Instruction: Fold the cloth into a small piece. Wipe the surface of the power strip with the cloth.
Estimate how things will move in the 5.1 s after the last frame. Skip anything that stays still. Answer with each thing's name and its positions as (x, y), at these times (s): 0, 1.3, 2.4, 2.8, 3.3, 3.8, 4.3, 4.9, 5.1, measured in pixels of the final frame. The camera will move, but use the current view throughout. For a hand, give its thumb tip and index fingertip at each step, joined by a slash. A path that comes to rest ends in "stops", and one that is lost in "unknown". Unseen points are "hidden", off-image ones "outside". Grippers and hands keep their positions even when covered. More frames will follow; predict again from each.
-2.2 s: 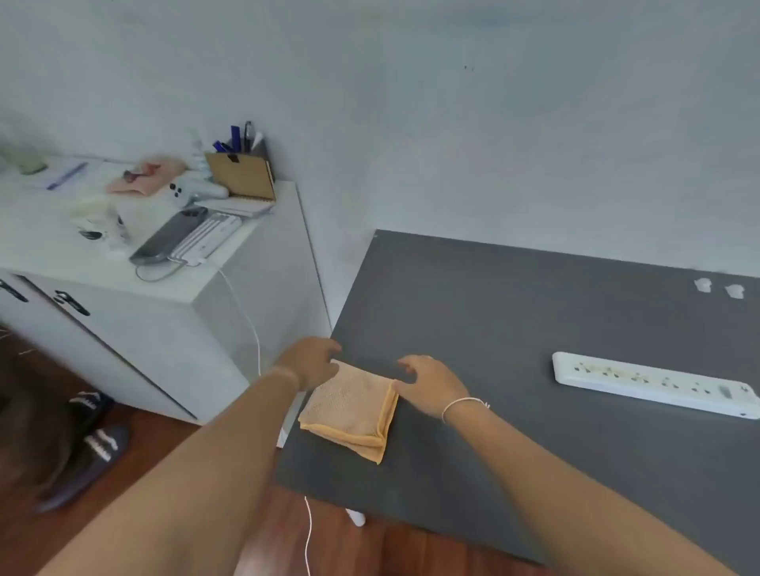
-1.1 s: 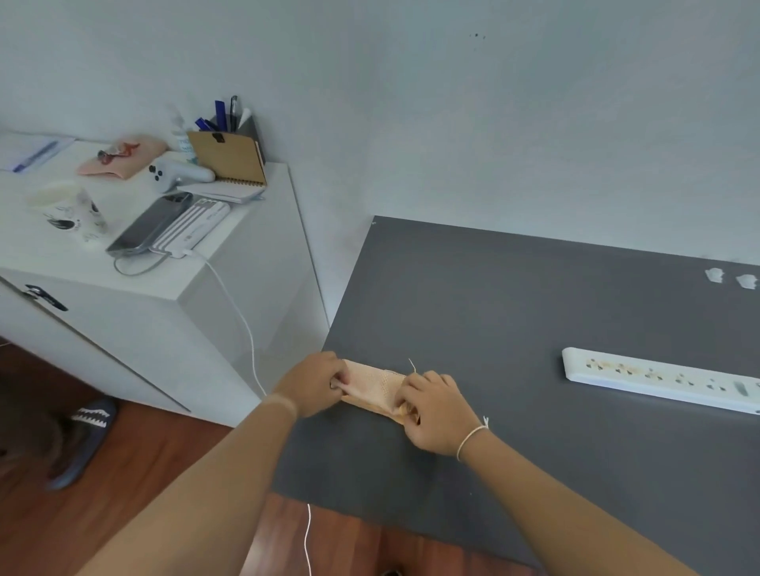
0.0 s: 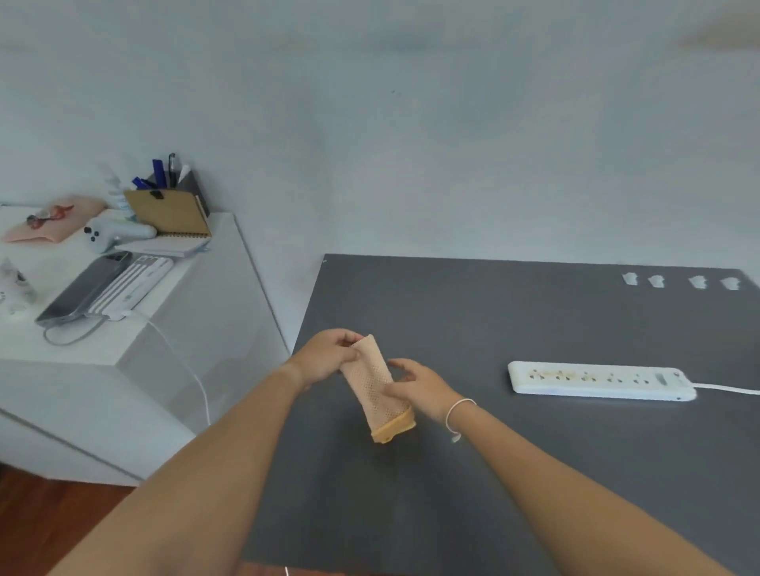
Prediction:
orange cloth: (378, 390) (614, 355) (571, 393) (585, 375) (601, 365) (581, 355) (574, 365) (588, 356) (609, 366)
left hand: (358, 353)/(368, 344) (530, 374)/(519, 351) (519, 393)/(510, 356) (539, 390)/(529, 355) (540, 389)/(530, 357) (538, 389)/(530, 357) (536, 393)/(522, 359) (540, 392)/(520, 353) (566, 390)/(554, 353)
right hand: (378, 387)/(383, 365) (624, 346)/(588, 328) (598, 383)/(560, 388) (614, 365)/(568, 365) (627, 362)/(586, 352) (614, 361)/(569, 355) (606, 368)/(565, 365) (624, 362)/(578, 355) (644, 371)/(600, 365)

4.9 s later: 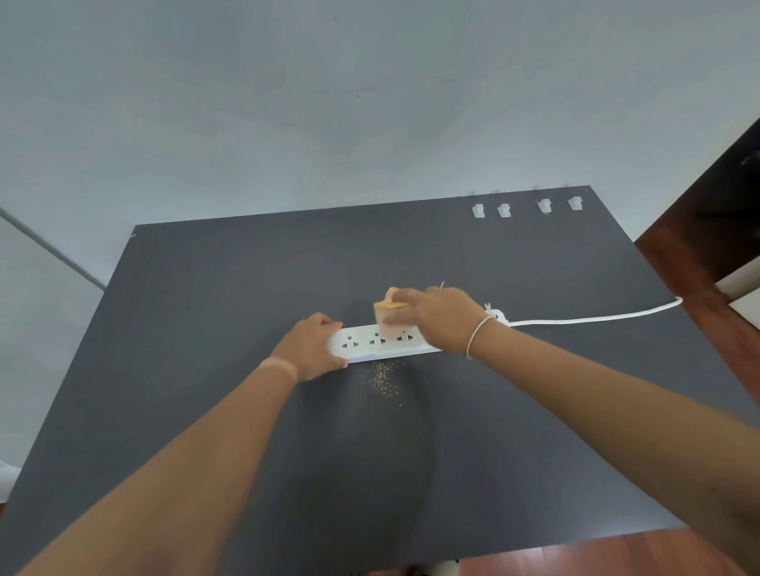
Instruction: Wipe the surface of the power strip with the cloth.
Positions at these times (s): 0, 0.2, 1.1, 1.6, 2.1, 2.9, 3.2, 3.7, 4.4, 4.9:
orange cloth: (391, 316) (419, 321) (441, 319) (469, 301) (438, 326) (443, 304) (411, 319) (422, 319) (412, 325) (365, 312)
white power strip: (412, 337) (421, 338) (436, 336) (441, 333) (423, 336) (432, 334) (421, 337) stops
left hand: (348, 360)/(339, 318) (374, 354)/(372, 312) (374, 351)/(374, 317) (373, 353)/(376, 321) (407, 343)/(408, 315) (368, 354)/(363, 318) (355, 357)/(350, 320) (340, 363)/(335, 325) (361, 357)/(354, 312) (344, 363)/(335, 319)
right hand: (427, 316)/(385, 315) (452, 321)/(414, 320) (481, 318)/(440, 321) (504, 306)/(462, 302) (474, 328)/(435, 326) (471, 303)/(446, 297) (442, 318)/(409, 316) (443, 314)/(418, 318) (440, 319)/(405, 320) (397, 315)/(366, 313)

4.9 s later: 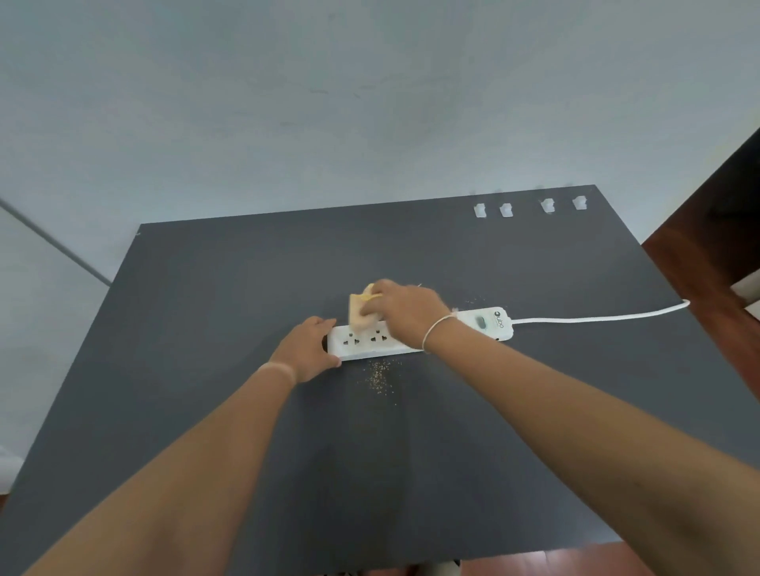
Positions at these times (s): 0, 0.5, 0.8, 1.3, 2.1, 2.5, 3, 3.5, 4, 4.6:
orange cloth: (362, 310) (395, 330) (438, 323) (520, 291) (506, 297) (519, 290) (508, 325) (454, 347) (392, 323) (430, 316)
left hand: (341, 361)/(333, 317) (353, 354)/(347, 308) (388, 346)/(388, 306) (428, 338)/(431, 307) (426, 339)/(428, 308) (427, 339)/(429, 307) (426, 338)/(428, 307) (360, 352)/(357, 310) (342, 355)/(346, 318) (344, 342)/(343, 303)
right hand: (394, 314)/(363, 312) (429, 326)/(392, 329) (473, 318)/(435, 319) (543, 300)/(517, 290) (539, 304)/(506, 296) (549, 302)/(520, 290) (542, 338)/(507, 342) (488, 343)/(446, 343) (418, 316)/(385, 313) (451, 307)/(419, 299)

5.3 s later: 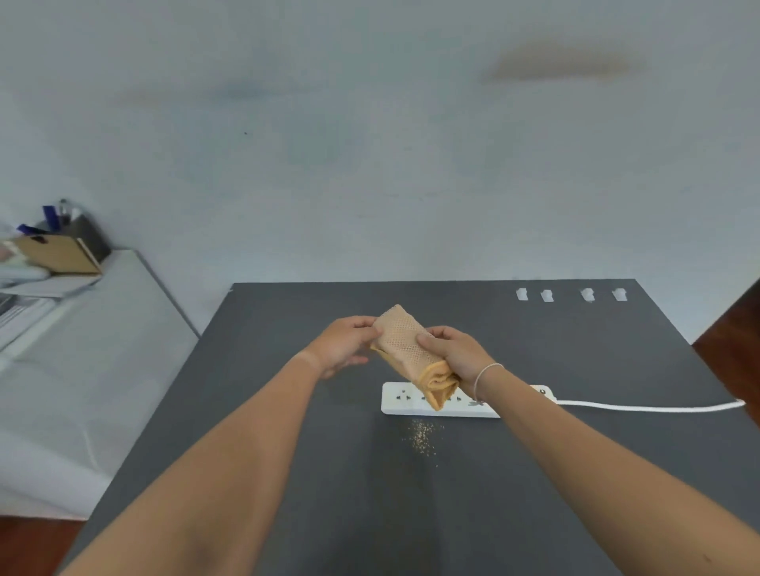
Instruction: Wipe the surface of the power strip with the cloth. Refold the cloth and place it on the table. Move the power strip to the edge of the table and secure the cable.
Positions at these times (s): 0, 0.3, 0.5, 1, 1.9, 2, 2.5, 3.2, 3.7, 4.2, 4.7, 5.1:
orange cloth: (411, 354) (364, 368) (327, 370) (224, 372) (175, 422) (175, 437) (200, 458) (224, 450) (224, 450) (224, 450) hidden hidden
white power strip: (465, 401) (465, 401) (465, 401) (465, 401) (465, 401) (465, 401) (465, 401) (465, 401) (464, 400) (467, 384) (450, 310) (438, 298)
white power cable: (651, 409) (651, 409) (651, 409) (651, 409) (651, 409) (651, 409) (651, 409) (651, 409) (651, 409) (666, 410) (635, 346) (614, 326)
left hand: (382, 330)/(391, 329) (355, 341)/(360, 345) (324, 340)/(333, 345) (236, 352)/(254, 332) (172, 376)/(190, 365) (176, 389)/(192, 379) (199, 430)/(208, 406) (293, 380)/(300, 361) (405, 399)/(408, 375) (408, 393)/(412, 370) (403, 318)/(405, 298) (396, 304)/(400, 287)
right hand: (416, 337)/(418, 340) (376, 347)/(383, 343) (330, 352)/(329, 344) (241, 344)/(241, 341) (231, 392)/(219, 393) (228, 411)/(216, 410) (246, 440)/(253, 421) (347, 392)/(356, 374) (494, 397)/(492, 374) (522, 398)/(510, 362) (500, 320)/(495, 291) (482, 307)/(482, 284)

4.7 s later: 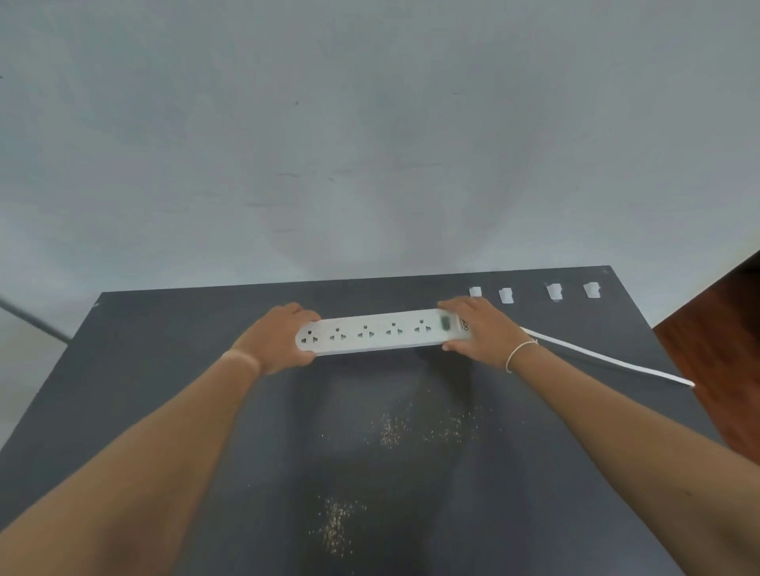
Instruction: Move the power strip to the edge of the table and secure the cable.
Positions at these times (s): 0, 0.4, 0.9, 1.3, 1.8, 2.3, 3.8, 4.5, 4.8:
white power strip: (380, 331) (370, 309) (374, 308) (360, 313) (340, 315) (332, 313) stops
white power cable: (606, 357) (581, 331) (574, 324) (564, 319) (573, 313) (580, 301) (574, 304) (554, 300) (552, 295)
left hand: (314, 351)/(320, 318) (312, 321)/(319, 294) (383, 314)/(382, 279) (389, 314)/(390, 283) (390, 313)/(388, 280) (476, 294)/(474, 281) (473, 285)/(468, 299) (508, 291)/(503, 301) (507, 287)/(504, 304)
right hand: (443, 345)/(438, 303) (424, 318)/(426, 283) (423, 311)/(424, 277) (470, 305)/(469, 278) (507, 304)/(506, 305) (508, 295)/(501, 295) (506, 290)/(500, 293) (533, 297)/(528, 299) (532, 292)/(525, 294)

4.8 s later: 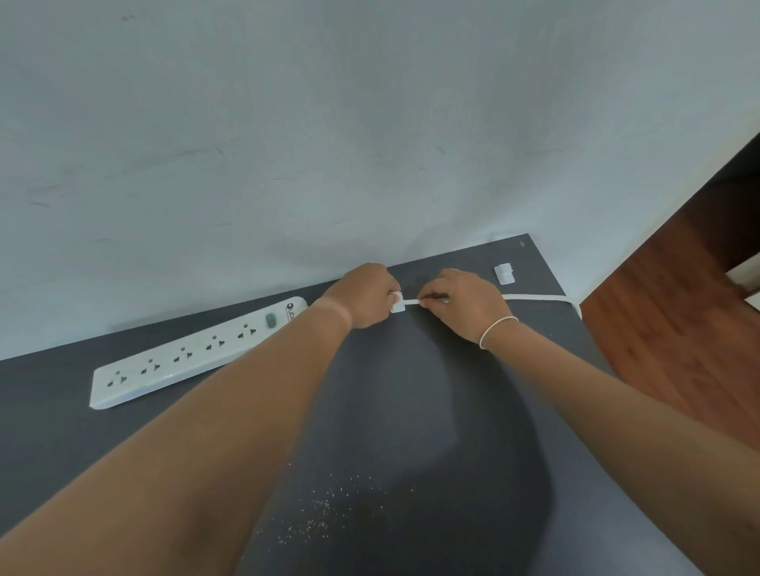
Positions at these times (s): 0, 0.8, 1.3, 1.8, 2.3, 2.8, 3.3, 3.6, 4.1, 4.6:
white power cable: (442, 298) (418, 294) (447, 293) (476, 286) (472, 276) (492, 277) (518, 273) (520, 272) (517, 266) (430, 289)
left hand: (392, 291)/(390, 315) (391, 289)/(390, 306) (415, 281)/(405, 283) (458, 277)/(464, 293) (451, 274)/(449, 291) (475, 266)/(465, 274) (505, 261)/(497, 280) (492, 261)/(493, 270) (499, 264)/(493, 274) (387, 282)/(382, 258)
right hand: (423, 294)/(418, 295) (426, 280)/(423, 286) (487, 289)/(485, 275) (491, 282)/(481, 284) (484, 268)/(480, 272) (533, 273)/(525, 263) (529, 269)/(521, 272) (529, 266)/(521, 268) (528, 261)/(518, 265) (514, 258)/(503, 251)

